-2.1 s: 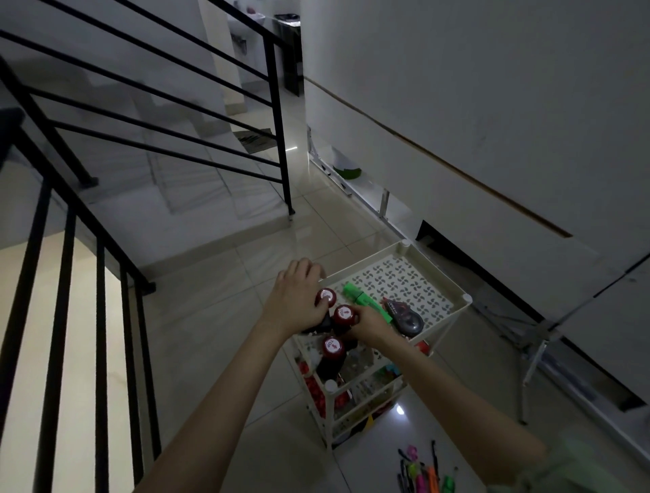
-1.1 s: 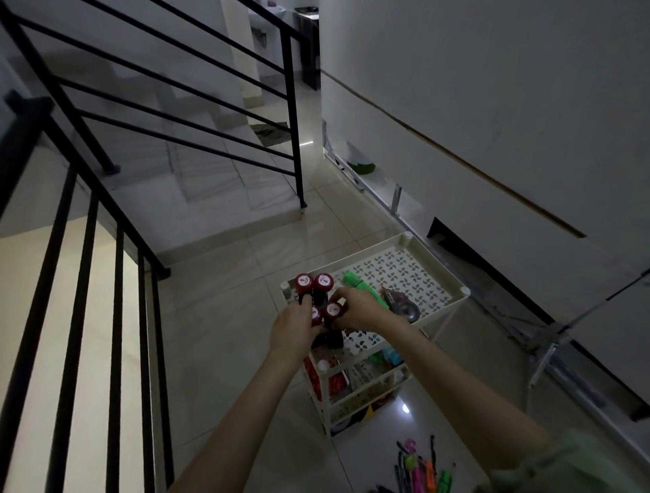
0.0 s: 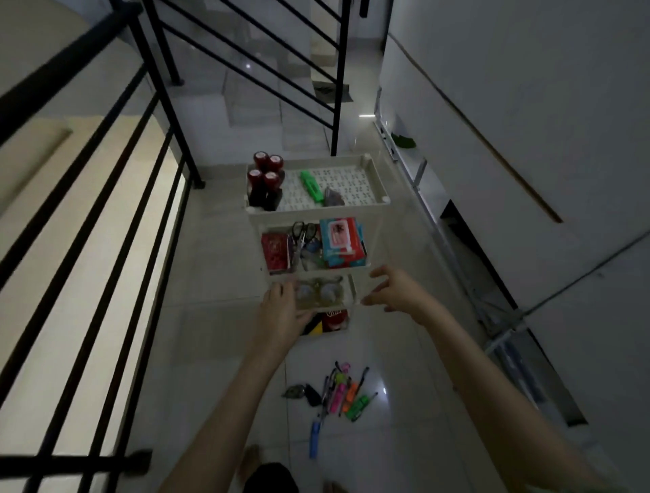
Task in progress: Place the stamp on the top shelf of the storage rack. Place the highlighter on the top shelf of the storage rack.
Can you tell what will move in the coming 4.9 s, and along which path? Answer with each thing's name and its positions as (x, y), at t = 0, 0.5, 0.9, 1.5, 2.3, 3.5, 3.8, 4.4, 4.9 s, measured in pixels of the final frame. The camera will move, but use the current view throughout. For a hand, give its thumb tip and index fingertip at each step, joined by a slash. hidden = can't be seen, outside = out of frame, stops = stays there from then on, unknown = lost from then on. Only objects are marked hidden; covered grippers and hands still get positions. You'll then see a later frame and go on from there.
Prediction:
green highlighter: (357, 407) (357, 407) (357, 407) (357, 407) (357, 407) (349, 410) (355, 404) (359, 415) (342, 405)
left hand: (315, 304)/(296, 284) (318, 465)/(303, 438) outside (316, 469)/(305, 462) (335, 390)/(334, 384) (335, 400)/(332, 386) (337, 399)/(329, 386) (326, 397)/(325, 393) (339, 396)/(336, 397)
right hand: (360, 299)/(369, 275) (418, 427)/(427, 403) outside/(431, 476) (386, 433)/(390, 434) (342, 391)/(364, 382) (344, 390)/(359, 385) (351, 396)/(356, 390) (353, 404)/(354, 406) (338, 389)/(338, 388)

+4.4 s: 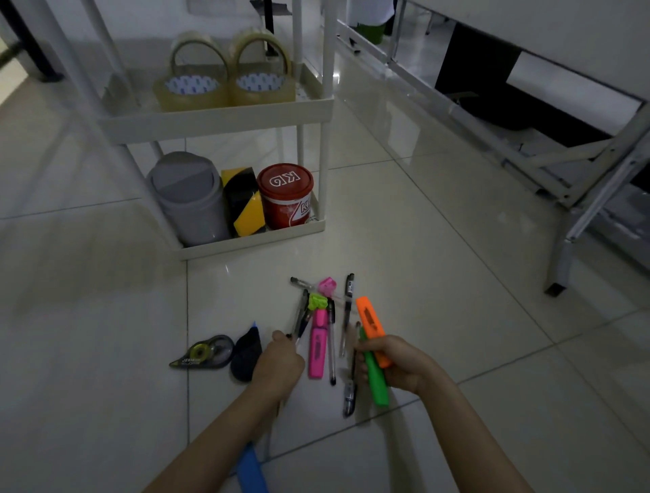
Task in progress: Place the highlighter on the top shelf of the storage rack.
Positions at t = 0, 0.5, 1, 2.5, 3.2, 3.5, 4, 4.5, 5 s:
orange highlighter: (372, 327) (344, 306) (371, 316) (352, 313) (338, 341) (317, 366) (277, 382) (224, 403) (193, 401)
green highlighter: (374, 374) (328, 356) (378, 373) (352, 339) (351, 328) (306, 416) (295, 385) (249, 402) (218, 395)
pink highlighter: (318, 344) (318, 344) (318, 344) (331, 328) (323, 346) (306, 361) (290, 411) (256, 361) (236, 362)
blue highlighter: (251, 471) (251, 471) (251, 471) (251, 471) (251, 471) outside (258, 437) (253, 454) (228, 437)
bunch of black and clear pens: (298, 333) (308, 331) (282, 339) (267, 384) stops
left hand: (288, 351)/(287, 344) (318, 338)/(311, 345) (279, 360)/(267, 334) (304, 319)/(332, 330) (270, 383)/(236, 391) (245, 427)/(227, 422) (273, 339)/(299, 351) (251, 349)/(264, 355) (214, 346)/(221, 348)
right hand: (354, 352)/(359, 352) (313, 319)/(312, 318) (350, 334)/(366, 341) (320, 322)/(329, 310) (308, 339)/(313, 330) (289, 369)/(291, 360) (265, 414)/(290, 365) (255, 384)/(259, 363) (287, 405)/(320, 417)

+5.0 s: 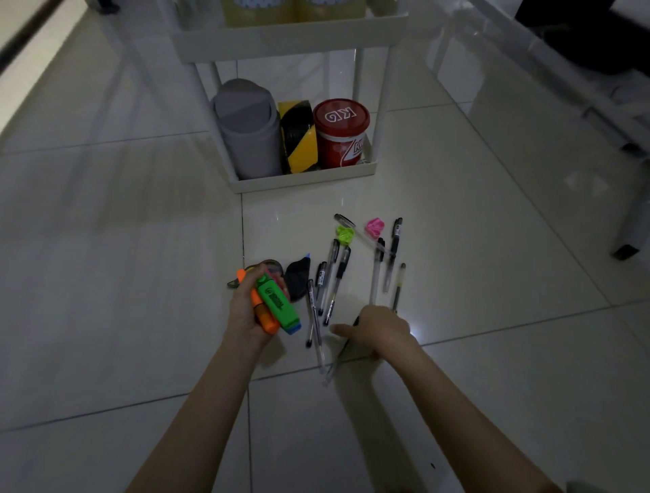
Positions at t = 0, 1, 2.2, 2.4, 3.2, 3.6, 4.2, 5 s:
orange highlighter: (258, 303) (242, 311) (318, 223) (322, 124) outside hidden hidden hidden
green highlighter: (277, 303) (259, 309) (337, 221) (344, 151) outside hidden hidden hidden
pink highlighter: (289, 283) (256, 282) (318, 176) (334, 104) outside hidden hidden hidden
blue highlighter: (292, 328) hidden hidden hidden hidden hidden outside outside
bunch of black and clear pens: (338, 290) (337, 289) (353, 291) stops
left hand: (271, 266)/(277, 268) (251, 273)/(260, 272) (292, 168)/(300, 177) (286, 85)/(292, 105) unknown
right hand: (332, 325)/(363, 338) (335, 318)/(339, 324) (303, 185)/(296, 189) (295, 107)/(290, 124) unknown

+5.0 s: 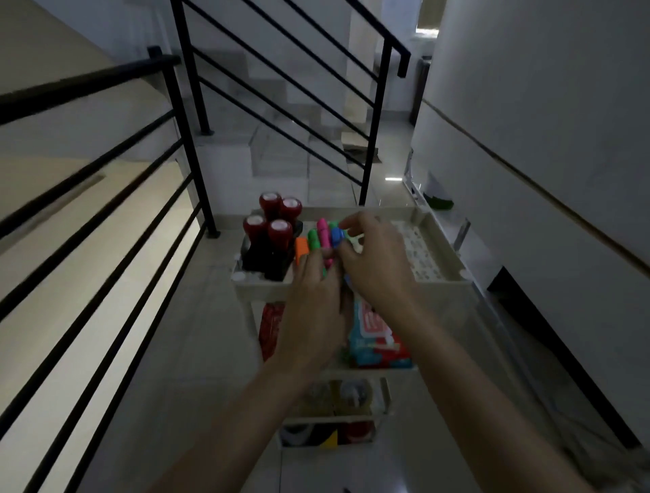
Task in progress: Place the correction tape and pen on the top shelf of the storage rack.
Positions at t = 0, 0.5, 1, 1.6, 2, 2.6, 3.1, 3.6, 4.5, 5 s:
blue highlighter: (337, 238) (339, 258) stops
dark blue correction tape: outside outside outside outside outside outside outside outside outside (381, 468)
left hand: (351, 271)/(347, 246) outside outside outside outside outside outside outside unknown
right hand: (340, 233)/(338, 220) outside outside outside outside outside outside outside outside/(362, 485) outside/(359, 441)

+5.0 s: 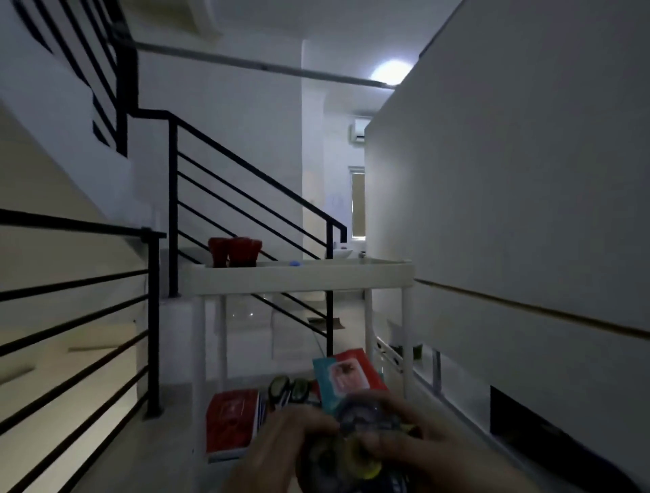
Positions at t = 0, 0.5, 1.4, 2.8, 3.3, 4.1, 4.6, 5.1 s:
yellow and gray correction tape: hidden (269, 205) (318, 258) (324, 263) (324, 263) hidden hidden hidden
dark blue correction tape: (366, 417) (348, 198) (325, 274) (321, 267) (321, 267) hidden hidden hidden
right hand: (361, 491)/(335, 419) (353, 217)/(341, 183) (327, 257)/(332, 272) (341, 253)/(333, 253) unknown

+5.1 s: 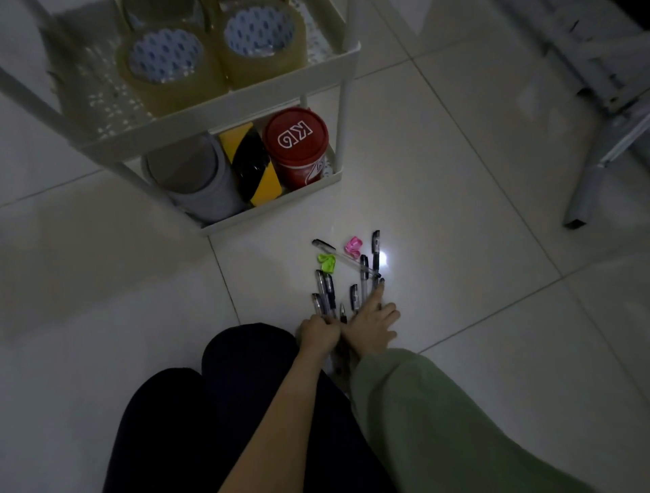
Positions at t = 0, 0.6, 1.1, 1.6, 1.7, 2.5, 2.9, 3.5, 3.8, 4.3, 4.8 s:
bunch of black and clear pens: (347, 302) (366, 281) (398, 286) (375, 267) (388, 253) (322, 328) (305, 328) (301, 340) (298, 339) (274, 308) (278, 296)
clear pen with black cap: (344, 258) (344, 258) (344, 258) (344, 258) (344, 258) (344, 258) (344, 258) (344, 258) (344, 258) (332, 240) (346, 253)
left hand: (328, 325)/(320, 323) (318, 326)/(305, 310) (335, 317)/(360, 333) (331, 312)/(350, 307) (320, 301)/(346, 304) (363, 269)/(353, 279) (340, 304)/(321, 273) (330, 312)/(331, 307) (326, 318)/(332, 318) (292, 274)/(287, 285) (297, 271)/(289, 278)
right hand: (321, 314)/(384, 284) (373, 300)/(376, 294) (386, 275)/(387, 278) (352, 268)/(358, 263) (362, 253)/(368, 255) (306, 296)/(291, 286) (290, 335)/(275, 319) (283, 351)/(274, 313) (303, 372)/(285, 333) (346, 253)/(351, 247) (363, 283)/(363, 286)

